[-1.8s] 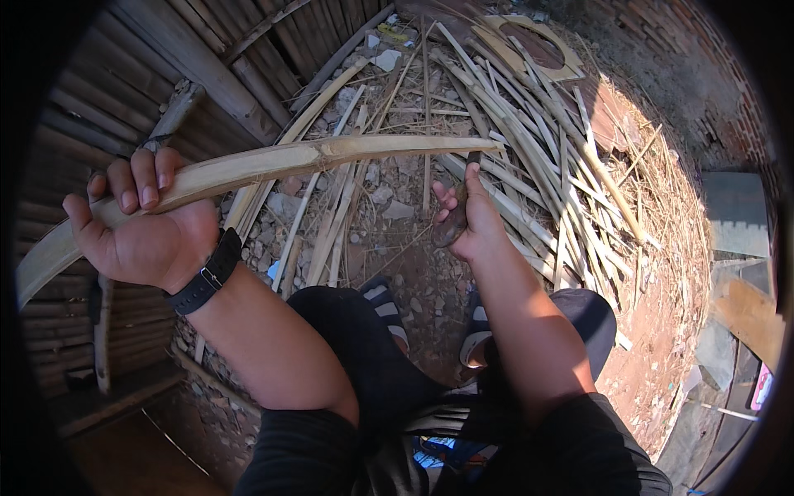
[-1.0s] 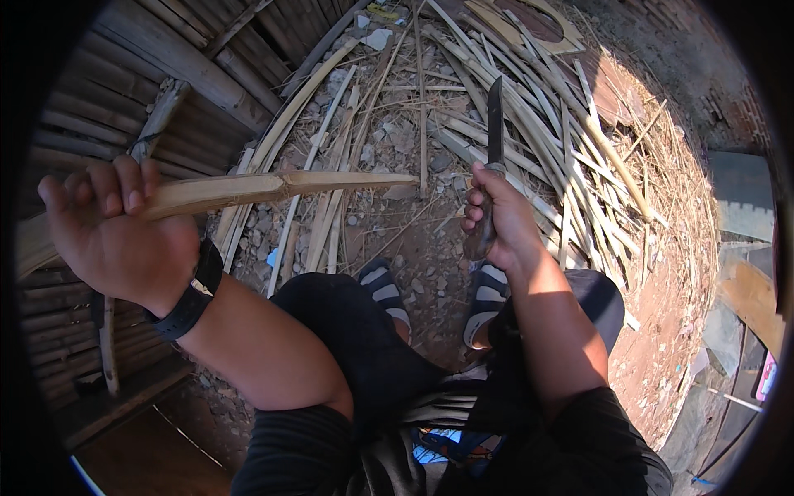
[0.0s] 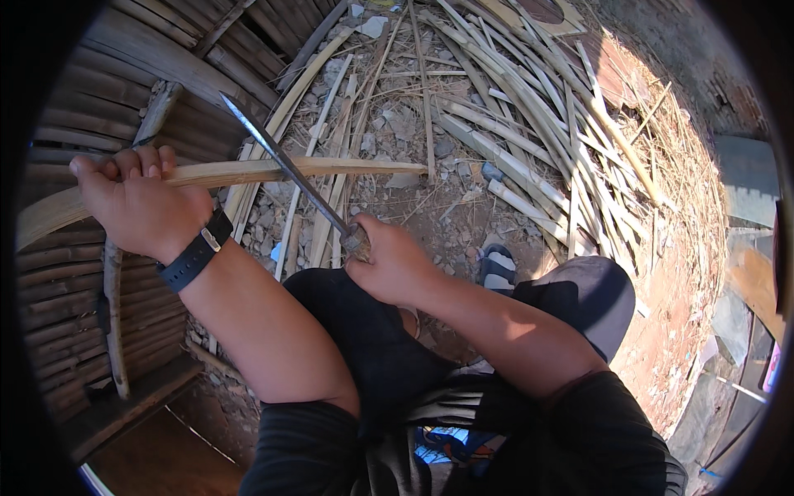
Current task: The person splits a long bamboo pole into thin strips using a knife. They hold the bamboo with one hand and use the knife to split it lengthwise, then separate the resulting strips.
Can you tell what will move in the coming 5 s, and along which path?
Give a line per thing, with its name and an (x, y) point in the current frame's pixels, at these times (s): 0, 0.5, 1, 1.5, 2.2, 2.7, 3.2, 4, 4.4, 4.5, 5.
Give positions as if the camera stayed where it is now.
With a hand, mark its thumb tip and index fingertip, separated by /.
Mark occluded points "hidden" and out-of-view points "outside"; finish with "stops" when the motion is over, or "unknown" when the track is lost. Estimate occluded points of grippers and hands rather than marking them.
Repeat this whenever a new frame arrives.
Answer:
long split bamboo strip: (254, 170) (246, 175) (251, 175) (257, 174) (248, 177) (230, 182) (228, 156) (233, 154) (242, 139) (237, 140) (248, 140)
long knife with wooden handle: (304, 186) (288, 189) (292, 186) (311, 177) (339, 181) (342, 153) (492, 76) (407, 102) (512, 81) (494, 67) (516, 91)
left hand: (80, 165)/(112, 173) (81, 175)/(111, 187) (83, 175)/(111, 189) (88, 172)/(111, 184) (87, 173)/(109, 187) (59, 238)/(80, 245) (55, 307)/(74, 314) (56, 282)/(78, 294) (58, 267)/(78, 282) (59, 270)/(78, 284) (64, 250)/(85, 269)
right hand: (358, 259)/(361, 224) (359, 252)/(361, 221) (359, 250)/(363, 227) (361, 250)/(364, 218) (383, 239)/(394, 221) (392, 221)/(397, 196) (515, 152)/(520, 131) (482, 161)/(479, 136) (527, 145)/(533, 135) (510, 144)/(514, 130) (532, 149)/(537, 138)

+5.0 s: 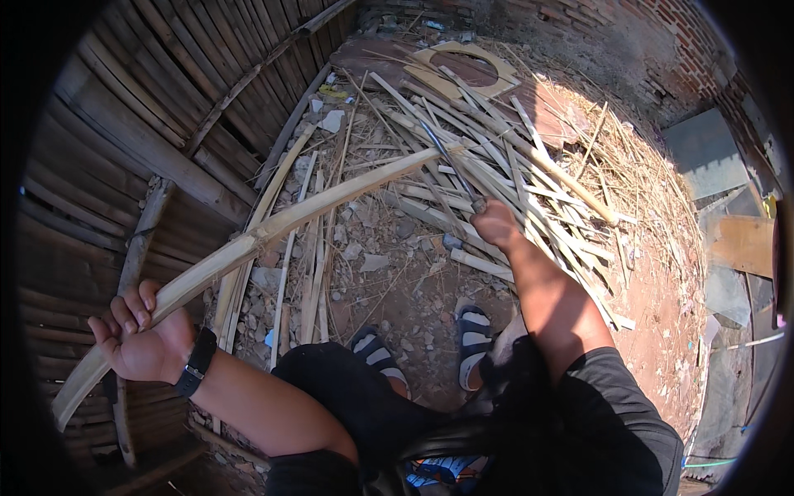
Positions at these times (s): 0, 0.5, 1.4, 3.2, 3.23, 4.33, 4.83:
long split bamboo strip: (242, 247) (221, 255) (240, 250) (250, 284) (252, 283) (243, 288) (240, 289)
long knife with wooden handle: (453, 167) (451, 156) (432, 145) (372, 274) (374, 276) (389, 289) (399, 286)
left hand: (93, 320)/(116, 339) (82, 360)/(105, 376) (84, 338)/(105, 359) (106, 262)/(122, 276) (107, 262)/(122, 276) (102, 270)/(115, 281) (102, 271)/(113, 285)
right hand: (475, 215)/(479, 204) (448, 215)/(445, 208) (452, 206)/(459, 192) (385, 321)/(390, 310) (391, 318)/(396, 310) (400, 333)/(408, 322) (406, 326)/(414, 320)

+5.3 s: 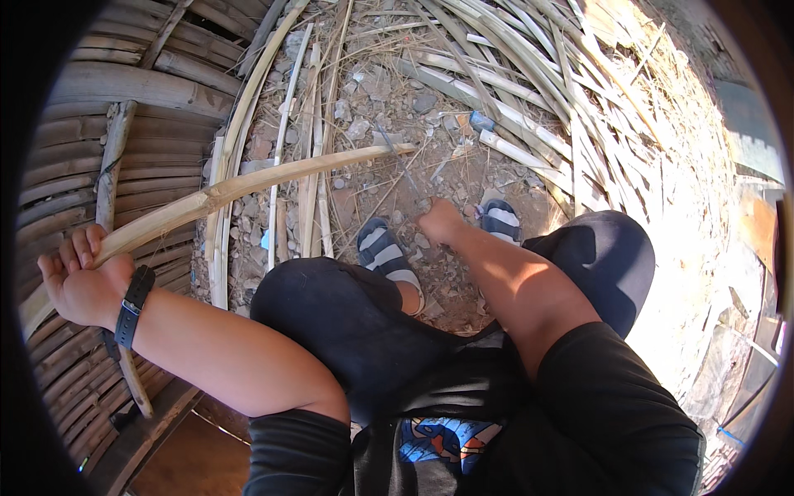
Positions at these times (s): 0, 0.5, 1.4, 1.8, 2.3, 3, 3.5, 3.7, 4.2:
long split bamboo strip: (208, 197) (209, 188) (219, 191) (216, 182) (208, 186) (209, 187) (208, 185) (201, 192) (206, 195)
long knife with wooden handle: (406, 171) (405, 161) (380, 152) (276, 160) (254, 156) (293, 171) (300, 164) (386, 160) (400, 155)
left hand: (49, 253)/(61, 266) (35, 277)/(53, 297) (39, 319)/(57, 320) unknown
right hand: (411, 219)/(421, 218) (412, 213)/(424, 198) (401, 209)/(411, 199) (335, 221)/(335, 192) (322, 226)/(320, 202) (345, 229)/(345, 204) (351, 228)/(355, 203) (393, 214)/(403, 201) (408, 209)/(417, 208)

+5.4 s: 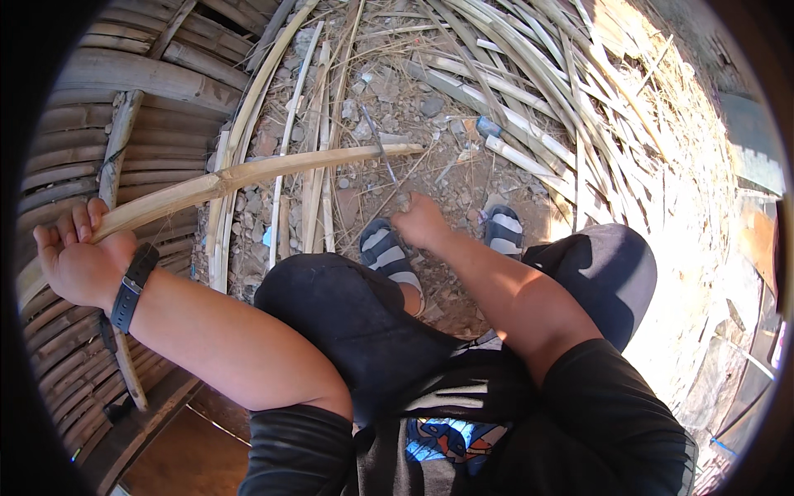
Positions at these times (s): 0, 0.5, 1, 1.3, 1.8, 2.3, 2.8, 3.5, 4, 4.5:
long knife with wooden handle: (383, 154) (400, 157) (407, 159) (409, 159) (322, 140) (334, 125) (320, 129) (330, 135) (365, 136) (348, 139)
left hand: (44, 230)/(60, 239) (47, 233)/(60, 249) (42, 236)/(58, 255) (37, 234)/(54, 257) (33, 258)/(53, 280) unknown
right hand: (397, 216)/(407, 205) (406, 213)/(414, 211) (410, 216)/(416, 212) (418, 214)/(429, 204) (358, 208)/(361, 181) (369, 204)/(369, 195) (370, 211)/(371, 206) (377, 210)/(376, 199) (391, 200)/(396, 194) (371, 203)/(382, 197)

